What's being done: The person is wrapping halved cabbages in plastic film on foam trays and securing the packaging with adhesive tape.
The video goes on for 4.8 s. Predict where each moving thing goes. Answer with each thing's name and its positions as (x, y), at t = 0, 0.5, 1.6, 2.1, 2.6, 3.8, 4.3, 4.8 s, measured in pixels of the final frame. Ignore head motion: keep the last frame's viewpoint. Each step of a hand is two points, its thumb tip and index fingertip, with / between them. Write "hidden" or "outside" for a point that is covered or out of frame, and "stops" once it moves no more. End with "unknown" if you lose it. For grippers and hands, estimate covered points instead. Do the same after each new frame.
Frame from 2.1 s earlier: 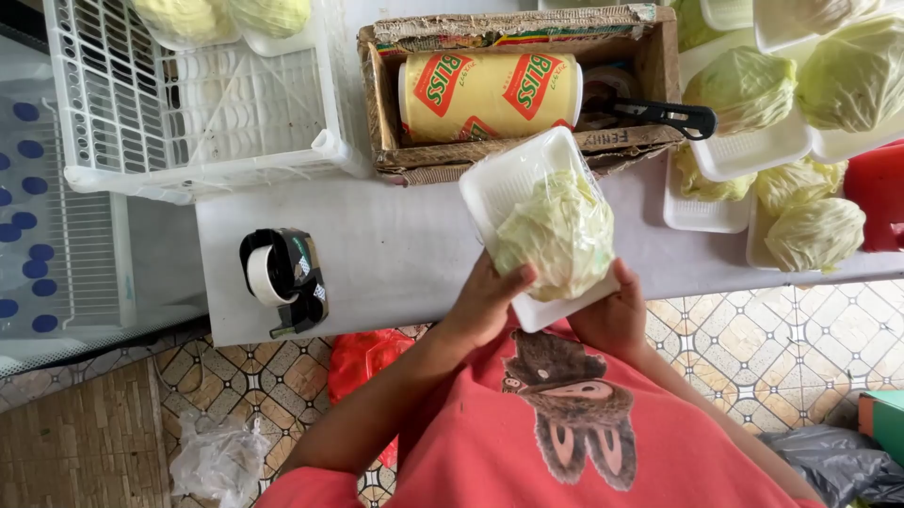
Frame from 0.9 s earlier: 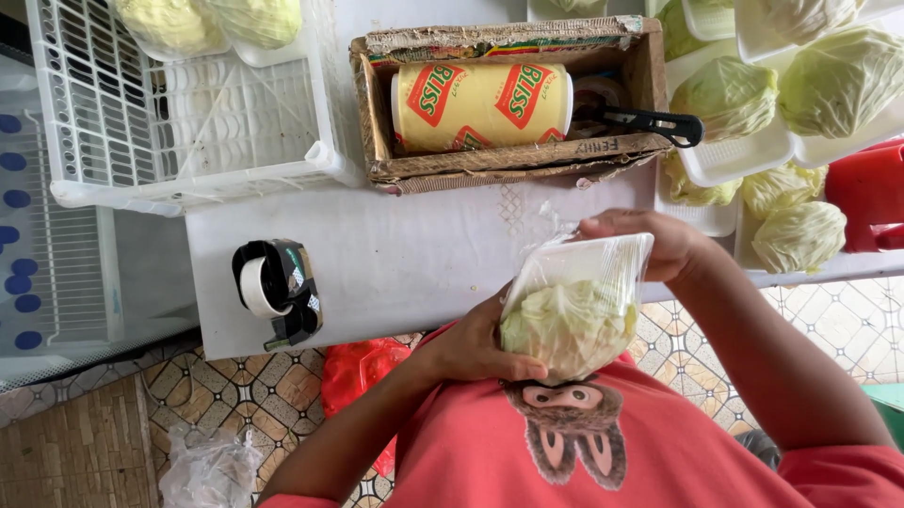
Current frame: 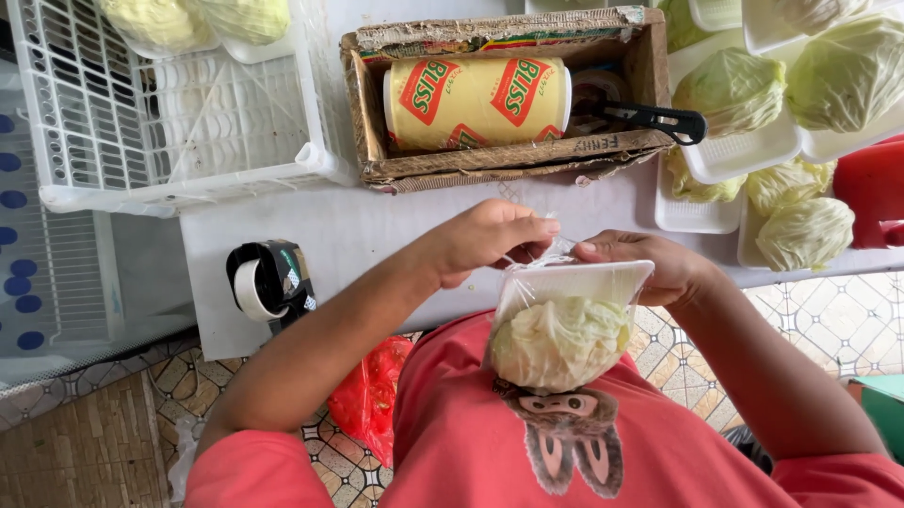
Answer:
left hand: (557, 227)/(546, 252) (504, 123)/(506, 139) (520, 237)/(538, 212) (516, 221)/(517, 206) (504, 154)/(496, 151) (498, 179)/(504, 206) (537, 254)/(524, 270) (524, 271)/(526, 278)
right hand: (569, 245)/(565, 288) (581, 242)/(560, 288) (589, 246)/(557, 286) (591, 249)/(559, 287) (595, 257)/(565, 295) (595, 249)/(578, 289) (576, 241)/(556, 283) (630, 209)/(632, 244)

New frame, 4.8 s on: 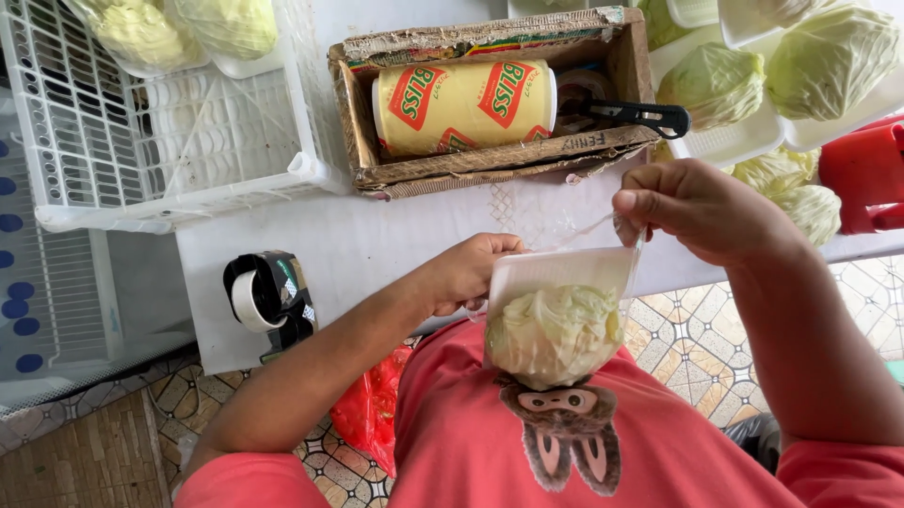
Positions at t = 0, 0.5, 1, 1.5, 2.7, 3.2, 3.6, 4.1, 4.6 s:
film-wrapped cabbage half on white foam tray: (558, 316) (565, 320) (568, 325) (563, 320) (560, 328) (553, 319) (542, 313) (533, 317) (515, 291)
left hand: (519, 269)/(522, 275) (542, 259)/(530, 277) (546, 264)/(539, 280) (534, 261)/(528, 283) (525, 278)/(514, 291) (518, 270)/(521, 274) (592, 232)/(579, 209) (586, 316)/(541, 261) (527, 315)/(502, 232)
right hand: (620, 201)/(624, 236) (655, 183)/(680, 228) (647, 196)/(647, 220) (572, 243)/(565, 266) (555, 272)/(547, 291) (596, 301)/(584, 311) (583, 324)/(568, 329) (554, 308)/(535, 311) (551, 309)/(540, 315)

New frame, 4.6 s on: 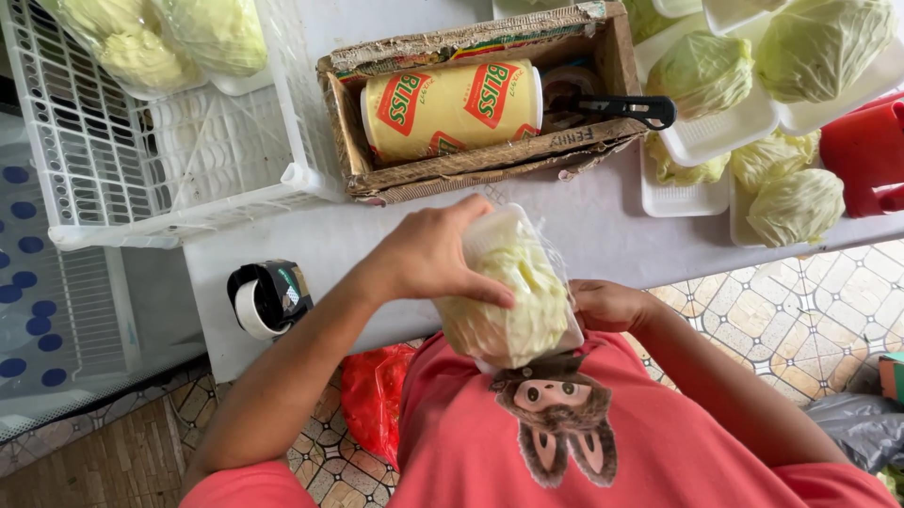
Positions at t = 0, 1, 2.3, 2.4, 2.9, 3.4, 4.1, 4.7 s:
film-wrapped cabbage half on white foam tray: (508, 289) (550, 295) (551, 362) (551, 363) (546, 368) (544, 358) (551, 304) (538, 212)
left hand: (515, 311)/(491, 230) (508, 312)/(503, 265) (540, 235)/(527, 241) (533, 229)/(527, 233) (559, 296)/(550, 296) (557, 340)/(580, 323) (474, 208)/(497, 220) (520, 232)/(522, 187)
right hand: (549, 306)/(539, 312) (661, 232)/(575, 236) (675, 320)/(559, 316) (676, 328)/(556, 317) (678, 345)/(566, 326) (666, 325)/(578, 326) (657, 245)/(569, 261) (638, 106)/(568, 139)

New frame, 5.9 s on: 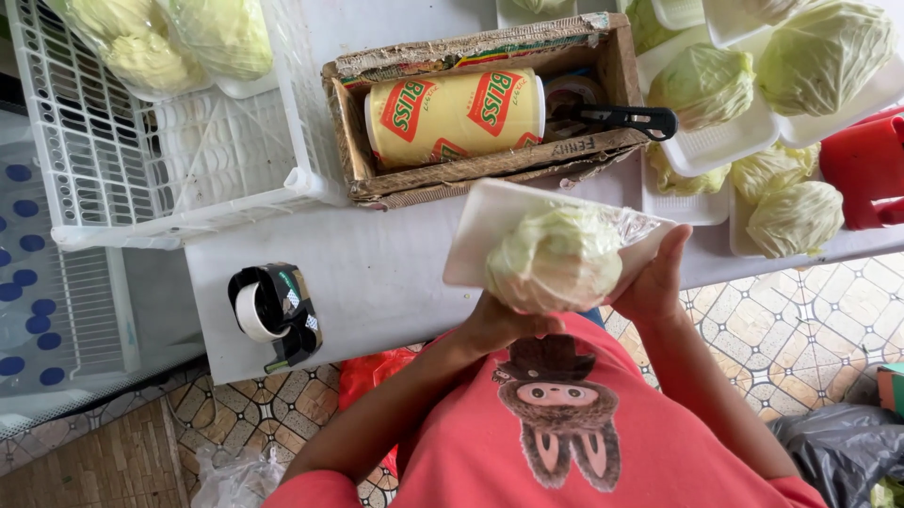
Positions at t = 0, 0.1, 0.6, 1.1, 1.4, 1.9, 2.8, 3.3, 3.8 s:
film-wrapped cabbage half on white foam tray: (554, 251) (555, 270) (540, 319) (546, 327) (543, 361) (550, 352) (540, 359) (533, 352) (538, 346)
left hand: (552, 290)/(541, 249) (520, 277)/(519, 248) (516, 270)/(518, 267) (546, 302)/(531, 303) (541, 274)/(535, 269) (577, 319)/(552, 318) (577, 227)/(563, 227) (572, 303)/(562, 308) (567, 310)/(566, 313)
right hand: (696, 227)/(590, 208) (693, 232)/(590, 229) (666, 280)/(563, 320) (670, 301)/(566, 325) (666, 318)/(561, 337) (650, 329)/(543, 337) (649, 354)/(547, 328) (648, 331)/(581, 328) (647, 323)/(547, 303)

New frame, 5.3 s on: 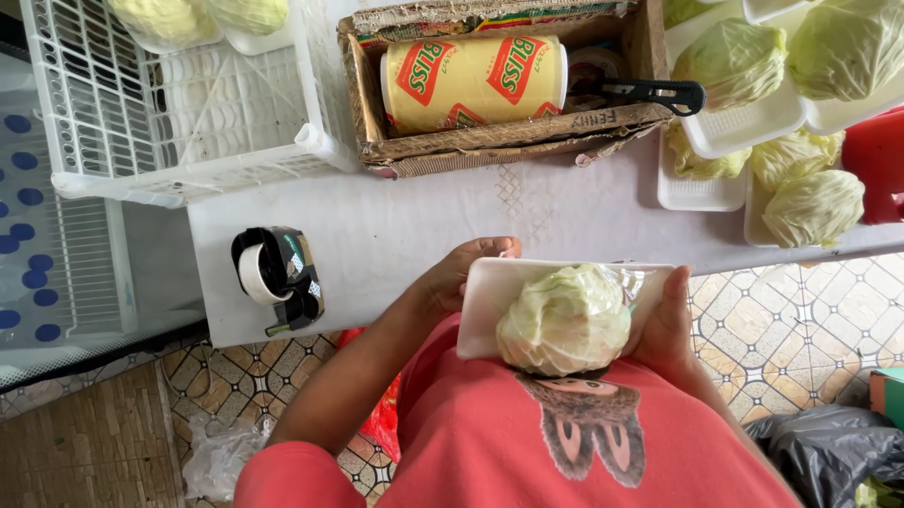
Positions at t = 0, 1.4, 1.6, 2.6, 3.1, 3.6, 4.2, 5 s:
film-wrapped cabbage half on white foam tray: (565, 315) (495, 242) (464, 244) (405, 251) (409, 245) stops
black tape dispenser: (278, 279) (278, 279) (278, 279) (278, 279) (278, 279) (269, 272) (300, 241) (307, 229)
left hand: (508, 243)/(508, 264) (462, 229)/(472, 207) (453, 241)/(446, 219) (393, 254)/(378, 245) (356, 269)/(372, 263) (288, 333)/(270, 319) (317, 298)/(309, 281) (312, 300)/(303, 305)
right hand: (686, 267)/(589, 263) (485, 325)/(492, 265) (463, 322)/(452, 283) (440, 320)/(423, 279) (432, 313)/(431, 308) (266, 323)/(277, 315) (283, 299)/(291, 297) (338, 386)/(344, 390)

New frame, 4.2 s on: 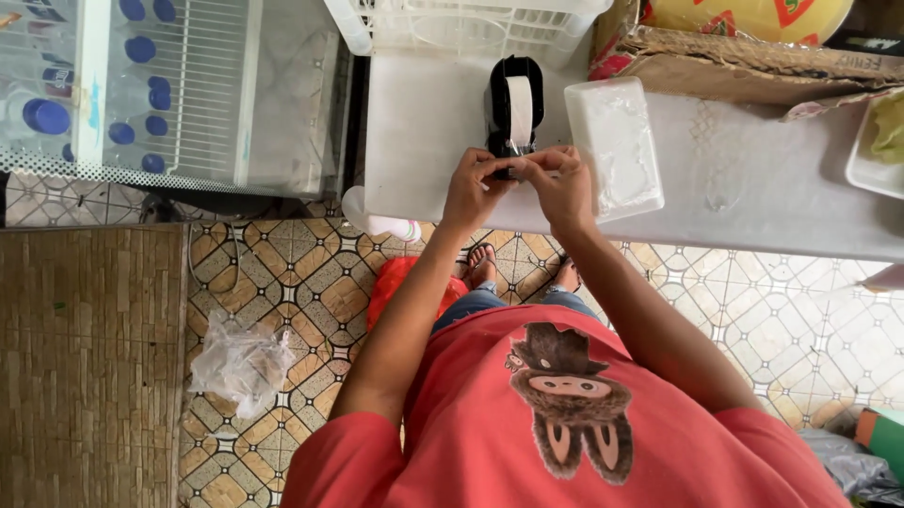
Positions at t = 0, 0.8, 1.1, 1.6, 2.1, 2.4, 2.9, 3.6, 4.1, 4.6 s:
strip of clear adhesive tape: hidden (523, 228) (523, 234) (527, 213) (589, 198) (601, 176) (612, 155) stops
left hand: (516, 179)/(516, 159) (515, 178)/(498, 183) (535, 173)/(533, 173) (522, 171)/(523, 176) (590, 155)/(594, 141) (604, 138)/(601, 100) (613, 99)/(607, 112) (608, 108)/(617, 89) (601, 115)/(591, 93) (615, 104)/(612, 91)
right hand: (518, 161)/(520, 163) (533, 268)/(533, 275) (530, 265)/(529, 272) (538, 258)/(536, 262) (595, 231)/(616, 212) (609, 215)/(632, 211) (617, 196)/(639, 195) (619, 197)/(640, 197) (615, 201)/(637, 203) (640, 201)/(645, 202)

